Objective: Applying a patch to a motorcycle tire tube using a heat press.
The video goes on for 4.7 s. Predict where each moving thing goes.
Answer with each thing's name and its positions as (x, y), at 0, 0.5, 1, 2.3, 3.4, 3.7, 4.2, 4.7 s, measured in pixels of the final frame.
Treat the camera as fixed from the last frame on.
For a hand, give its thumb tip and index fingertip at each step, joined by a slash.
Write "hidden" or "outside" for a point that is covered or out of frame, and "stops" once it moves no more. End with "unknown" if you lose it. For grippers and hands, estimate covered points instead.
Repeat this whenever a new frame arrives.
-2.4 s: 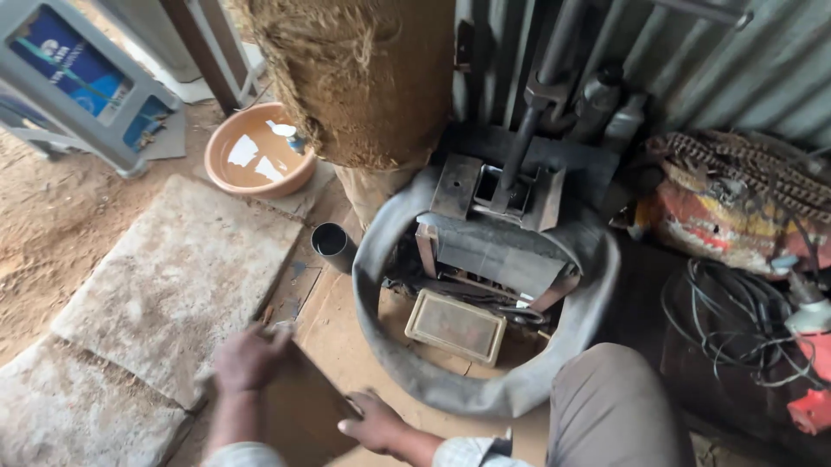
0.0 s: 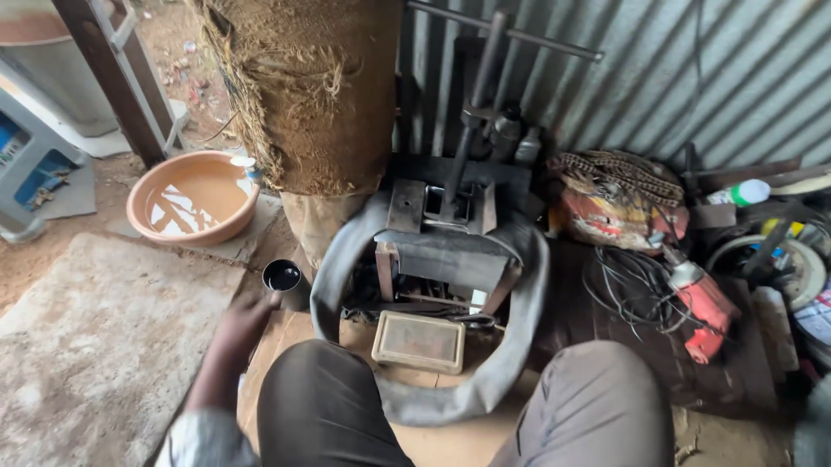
flat metal plate with hole: (406, 205) (406, 205) (402, 210) (427, 328) (430, 335) hidden hidden hidden
angled metal plate: (484, 209) (484, 209) (484, 209) (484, 209) (484, 209) (476, 219) (441, 324) hidden
left hand: (277, 300)/(280, 307) (408, 220)/(386, 214) (412, 238)/(380, 220) (440, 352)/(417, 367) (429, 334)/(412, 317) (426, 330)/(411, 315) (408, 337)/(407, 337) (424, 334)/(419, 334)

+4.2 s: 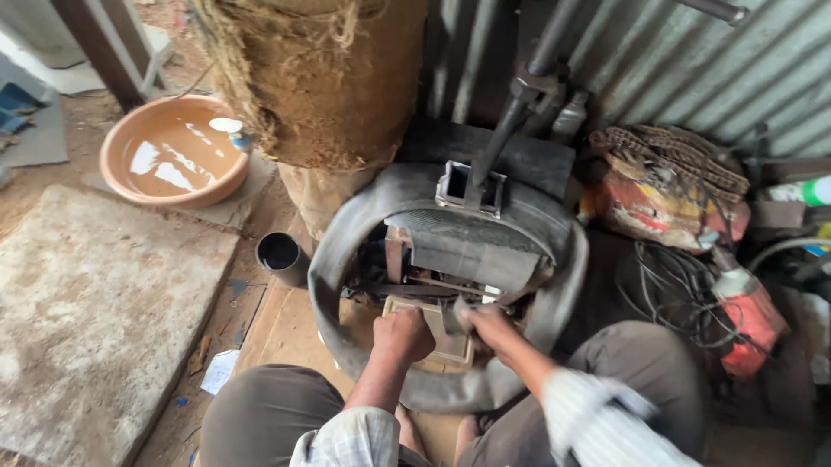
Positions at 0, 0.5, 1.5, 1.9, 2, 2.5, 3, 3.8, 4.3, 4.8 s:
press screw with T-handle: (561, 26) (561, 26) outside (548, 12) (556, 8) outside outside (546, 2) (542, 5) (549, 5)
left hand: (416, 329)/(415, 326) (435, 326)/(429, 323) outside outside outside (507, 67)/outside (458, 42)/outside outside outside outside
right hand: (466, 308)/(467, 322) (445, 309)/(447, 308) (620, 3)/outside outside/(652, 27) outside/(644, 22) outside outside (539, 49)/(530, 64) (580, 70)/(577, 99) outside/(703, 25)

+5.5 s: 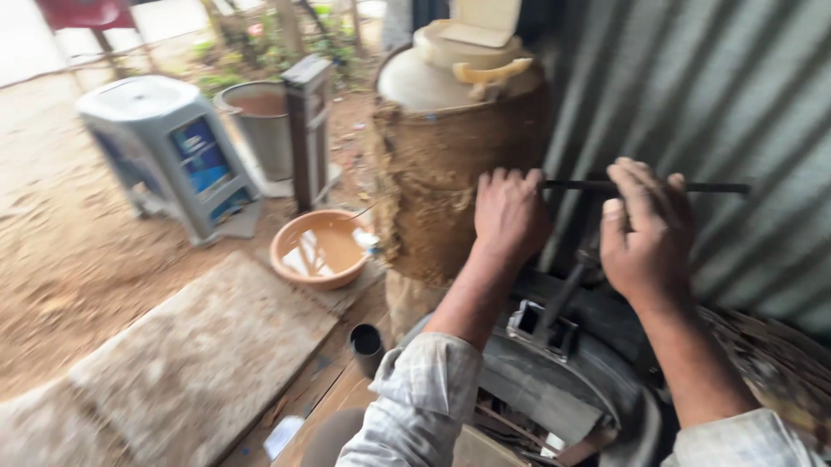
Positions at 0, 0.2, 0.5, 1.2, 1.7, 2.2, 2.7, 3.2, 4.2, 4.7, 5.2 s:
press screw with T-handle: (604, 187) (637, 175) (648, 184) (658, 189) (647, 209) (625, 213) (602, 214) (597, 193) (595, 201) (592, 217) (585, 203)
left hand: (537, 199)/(539, 183) (530, 208)/(533, 163) (504, 244)/(493, 194) (495, 353)/(491, 334) (516, 326)/(515, 305) (747, 268)/(803, 250) (654, 173)/(649, 166) (586, 215)/(578, 175) (679, 185)/(652, 148) (760, 214)/(691, 215) (688, 200)/(633, 173)
right hand: (615, 195)/(615, 166) (553, 207)/(550, 164) (515, 208)/(552, 193) (650, 214)/(640, 214) (573, 172)/(610, 133) (568, 174)/(589, 144) (645, 275)/(624, 262) (728, 158)/(707, 158) unknown

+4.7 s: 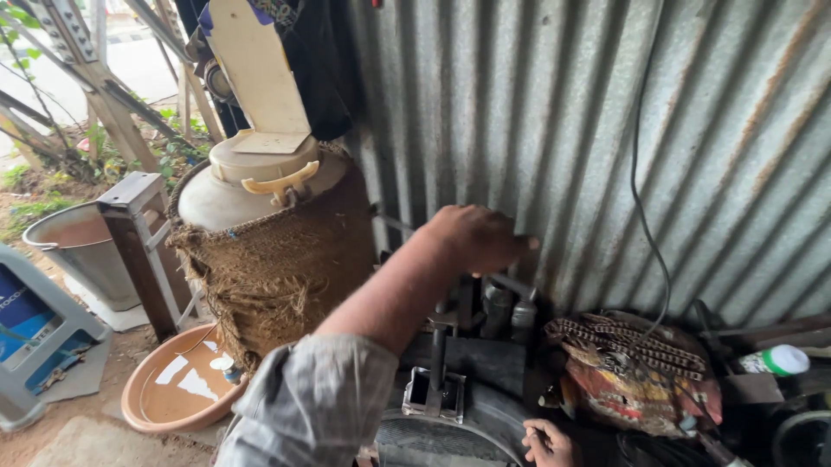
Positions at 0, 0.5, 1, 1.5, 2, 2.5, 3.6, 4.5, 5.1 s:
hollow metal pressing block: (434, 394) (434, 394) (434, 394) (434, 394) (434, 394) (434, 394) (436, 400) (499, 401) (537, 302)
left hand: (539, 244)/(501, 253) (485, 246)/(446, 229) (501, 238)/(475, 203) (536, 257)/(510, 228) (554, 265)/(520, 252) (497, 240)/(428, 219) (403, 462)/(389, 454) (416, 446)/(403, 420) (429, 440)/(413, 418)
right hand: (527, 431)/(524, 424) (528, 424)/(525, 417) (535, 427)/(531, 421) (530, 429)/(525, 425) (529, 429)/(523, 425) (530, 430)/(524, 427) (469, 422)/(478, 373) (510, 431)/(530, 386) (531, 320)/(563, 287)

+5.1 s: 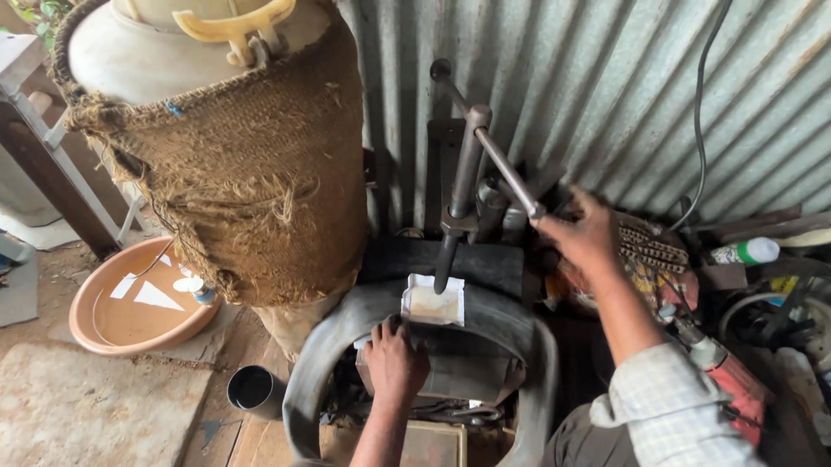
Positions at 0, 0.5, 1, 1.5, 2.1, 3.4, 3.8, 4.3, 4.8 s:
grey rubber inner tube with paper patch: (370, 305) (370, 305) (370, 305) (370, 305) (354, 314) (360, 355) (356, 374) (448, 430) (438, 423)
hollow metal pressing block: (556, 197) (460, 153) (449, 153) stops
left hand: (424, 344)/(406, 324) (424, 348)/(410, 332) (448, 362)/(439, 352) (475, 385)/(459, 339) (421, 322)/(408, 303) (443, 347)/(448, 340) (453, 373)/(457, 362) (432, 439)/(424, 425) outside
right hand: (534, 220)/(568, 184) (480, 185)/(487, 165) (468, 282)/(472, 276) (461, 285)/(473, 279) (474, 285)/(491, 290) (448, 296)/(475, 291) (444, 298)/(469, 317) (449, 286)/(467, 307) (510, 415)/(495, 398)

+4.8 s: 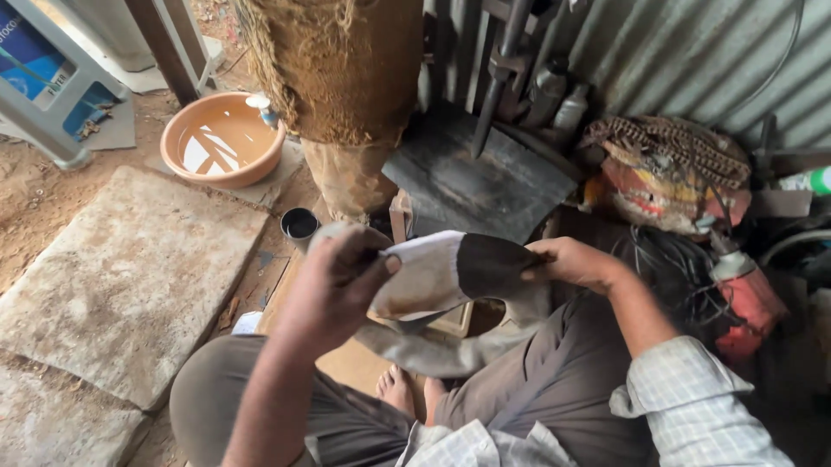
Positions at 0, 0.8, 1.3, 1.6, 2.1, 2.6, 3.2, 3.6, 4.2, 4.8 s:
grey rubber inner tube with paper patch: (454, 272) (249, 309) (288, 345) (286, 338) (249, 280) (269, 292) (285, 278) stops
hollow metal pressing block: (509, 10) (509, 10) (509, 10) (509, 10) (509, 10) (509, 10) (513, 14) (513, 10) (499, 199) (470, 183)
black rubber mat: (478, 175) (478, 175) (478, 175) (478, 175) (478, 175) (478, 175) (478, 175) (478, 175) (478, 175) (457, 195)
left hand: (396, 263)/(389, 256) (87, 281)/(71, 266) (208, 298)/(213, 296) (206, 348)/(272, 342) (142, 303)/(193, 272) (186, 298)/(211, 267) (208, 282)/(232, 255) (203, 285)/(228, 259) (206, 282)/(224, 258) (202, 284)/(221, 261)
right hand: (523, 274)/(511, 262) (326, 293)/(307, 279) (306, 337)/(294, 331) (294, 330)/(280, 327) (326, 306)/(313, 290) (385, 272)/(379, 273) (540, 40)/outside (524, 37)/(559, 8) (496, 223)/(527, 195) (477, 268)/(482, 246)

